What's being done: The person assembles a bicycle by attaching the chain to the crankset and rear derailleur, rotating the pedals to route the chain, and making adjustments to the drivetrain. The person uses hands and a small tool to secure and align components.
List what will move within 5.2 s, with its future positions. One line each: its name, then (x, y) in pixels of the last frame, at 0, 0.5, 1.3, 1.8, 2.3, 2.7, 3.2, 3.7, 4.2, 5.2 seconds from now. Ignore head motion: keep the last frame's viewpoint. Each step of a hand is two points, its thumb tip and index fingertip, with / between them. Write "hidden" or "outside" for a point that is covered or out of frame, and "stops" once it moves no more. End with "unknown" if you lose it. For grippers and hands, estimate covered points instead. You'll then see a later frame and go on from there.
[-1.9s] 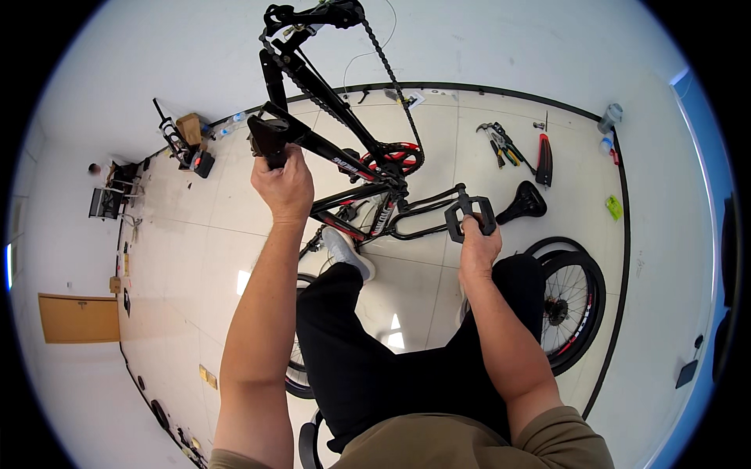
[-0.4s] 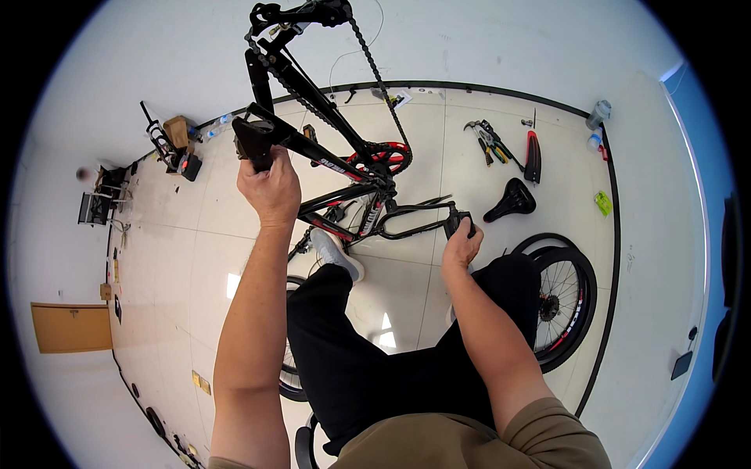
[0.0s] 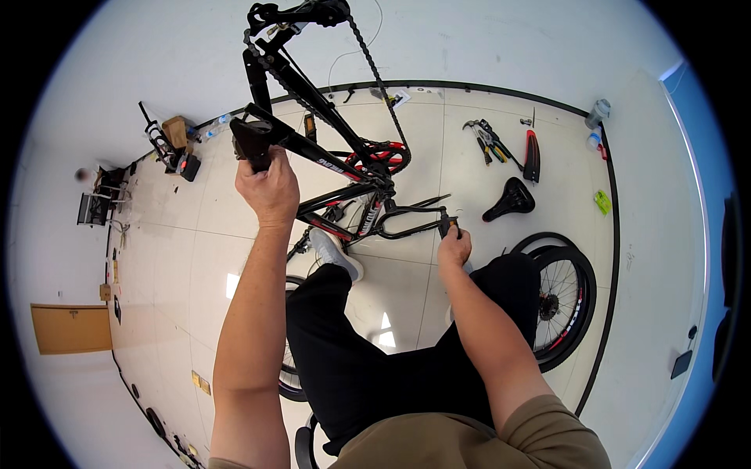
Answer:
bicycle chain: (379, 80) (379, 80) (379, 80) (379, 80) (379, 80) (379, 80) (379, 80) (379, 80) (382, 89) (390, 102)
black pedal with orange reflector: (449, 226) (428, 234) (395, 247) (362, 256) (341, 257) (338, 256) (340, 256) (339, 254) (350, 247) (350, 247)
left hand: (276, 145)/(270, 152) (273, 147)/(270, 155) (267, 149)/(270, 162) (269, 151)/(268, 159) (270, 148)/(269, 158) (268, 148)/(269, 157) (261, 146)/(266, 161) (266, 149)/(267, 155) (262, 159)/(269, 154) (258, 153)/(263, 149)
right hand: (454, 224)/(454, 230) (428, 239)/(429, 241) (394, 261)/(393, 260) (361, 266)/(361, 266) (339, 265)/(340, 266) (337, 263)/(337, 266) (337, 263)/(338, 267) (340, 263)/(340, 265) (405, 149)/(408, 144) (414, 154)/(416, 151)

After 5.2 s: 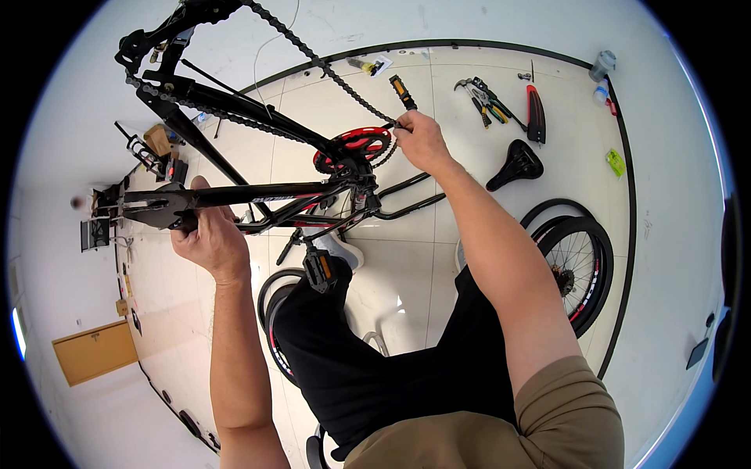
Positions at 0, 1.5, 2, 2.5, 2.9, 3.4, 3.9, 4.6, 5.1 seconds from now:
bicycle chain: (343, 84) (351, 85) (352, 84) (351, 85) (362, 75) (352, 79) (348, 77) (327, 85) (315, 83)
right hand: (395, 131)/(397, 127) (399, 116)/(401, 115) (399, 114)/(401, 114) (399, 112)/(401, 112) (408, 109)/(407, 108) (406, 98)/(400, 105) (408, 91)/(395, 101) (362, 111)/(357, 119) (350, 128)/(353, 122)

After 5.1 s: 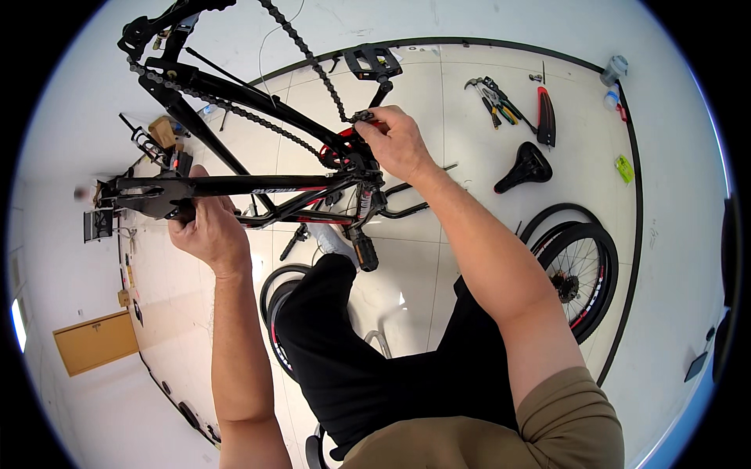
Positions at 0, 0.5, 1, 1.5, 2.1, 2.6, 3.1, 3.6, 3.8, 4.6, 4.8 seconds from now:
bicycle chain: (324, 77) (335, 78) (348, 80) (322, 53) (322, 53) (322, 53) (322, 53) (322, 53) (322, 53) (322, 53) (326, 60)
black pedal with orange reflector: (365, 252) (365, 252) (365, 252) (365, 252) (353, 248) (321, 262) (319, 270) (320, 268) (328, 269) stops
left hand: (196, 175)/(204, 166) (196, 176)/(202, 164) (196, 174)/(203, 164) (198, 174)/(207, 175) (211, 181)/(216, 174) (207, 181)/(210, 176) (202, 181)/(207, 172) (207, 183)/(212, 180) (208, 182)/(213, 176) (202, 182)/(206, 172) (202, 180)/(208, 172)
right hand: (359, 125)/(362, 119) (376, 113)/(373, 119) (391, 120)/(388, 112) (400, 178)/(398, 181) (352, 261)/(368, 250) (318, 276)/(336, 271) (312, 276)/(327, 279) (331, 276)/(341, 274) (340, 269)/(346, 269) (381, 173)/(385, 198) (400, 135)/(400, 122)

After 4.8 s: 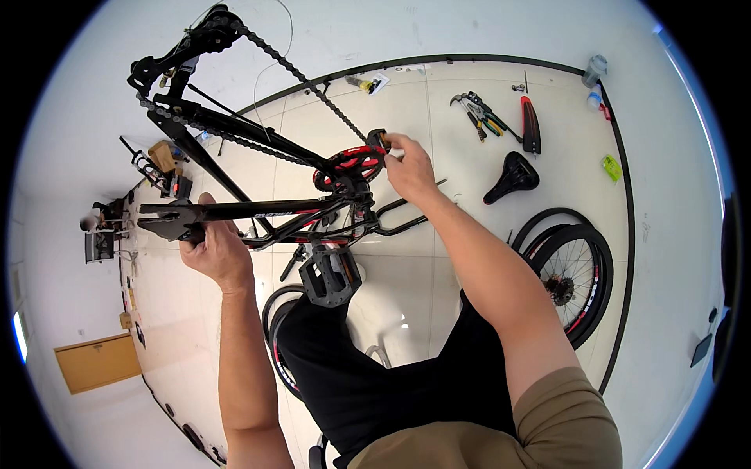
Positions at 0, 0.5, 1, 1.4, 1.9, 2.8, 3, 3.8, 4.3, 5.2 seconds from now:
bicycle chain: (315, 89) (337, 89) (345, 90) (340, 98) (341, 95) (330, 104) (341, 100) (319, 99) (322, 100) (328, 104)
right hand: (387, 155)/(387, 143) (384, 139)/(384, 133) (398, 135)/(398, 129) (395, 134)/(395, 131) (392, 133)/(391, 130) (380, 137)/(377, 129) (382, 138)/(378, 128) (377, 146)/(363, 131) (408, 145)/(396, 136) (393, 170)/(385, 165)

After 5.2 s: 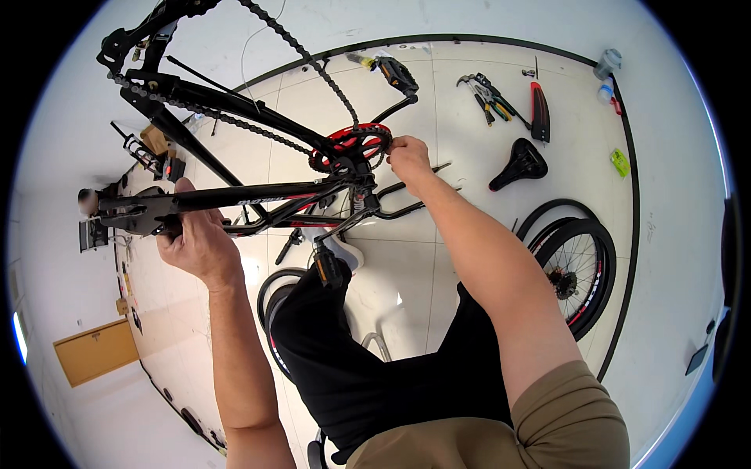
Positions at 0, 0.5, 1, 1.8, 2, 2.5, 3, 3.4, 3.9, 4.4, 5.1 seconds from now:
black bicycle frame: (298, 190) (297, 190) (303, 192) (338, 146) (351, 141) (342, 150) (363, 135) (362, 153) (385, 137) (341, 186) (342, 189)
bicycle chain: (329, 80) (334, 83) (342, 78) (389, 12) outside (385, 11) (328, 38) (344, 51) outside (362, 47) (358, 58)
small metal wrench: hidden hidden hidden hidden hidden hidden (282, 336) (343, 354) hidden hidden hidden
left hand: (184, 188)/(190, 178) (179, 181)/(198, 202) (190, 188)/(194, 182) (236, 186)/(229, 185) (256, 190)/(240, 161) (256, 222)/(213, 179) (287, 330)/(286, 331) (343, 350)/(342, 349) (271, 295)/(265, 291) (317, 182)/(304, 164) (329, 170)/(327, 162)
right hand: (396, 152)/(388, 147) (388, 157)/(379, 153) (377, 163)/(371, 161) (378, 146)/(364, 150) (383, 136)/(366, 144) (377, 139)/(362, 148) (384, 129)/(368, 144) (385, 130)/(368, 145) (384, 135)/(366, 146) (376, 161)/(365, 164) (376, 162)/(368, 163)

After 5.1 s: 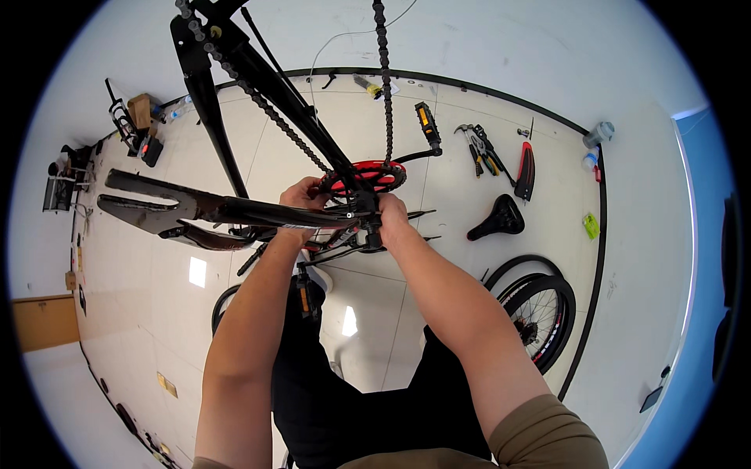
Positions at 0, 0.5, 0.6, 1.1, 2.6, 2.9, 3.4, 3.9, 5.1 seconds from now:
black bicycle frame: (334, 217) (312, 201) (318, 200) (324, 188) (325, 192) (323, 192) (323, 201) (324, 203) (317, 206)
bicycle chain: (386, 88) (430, 66) (443, 52) (339, 114) (431, 44) (436, 43) (440, 49) (439, 48) (387, 87)
left hand: (327, 195)/(325, 186) (322, 189)/(319, 186) (305, 195)/(303, 187) (302, 192)/(300, 189) (278, 172)/(286, 166) (293, 163)/(305, 164) (296, 149)/(303, 151) (308, 142)/(330, 150) (299, 169)/(311, 167)
right hand: (374, 196)/(365, 195) (383, 192)/(372, 192) (372, 188)/(361, 192) (391, 185)/(379, 190) (387, 185)/(391, 183) (386, 186)/(390, 182) (387, 189)/(388, 185) (385, 189)/(386, 185) (392, 182)/(393, 182)

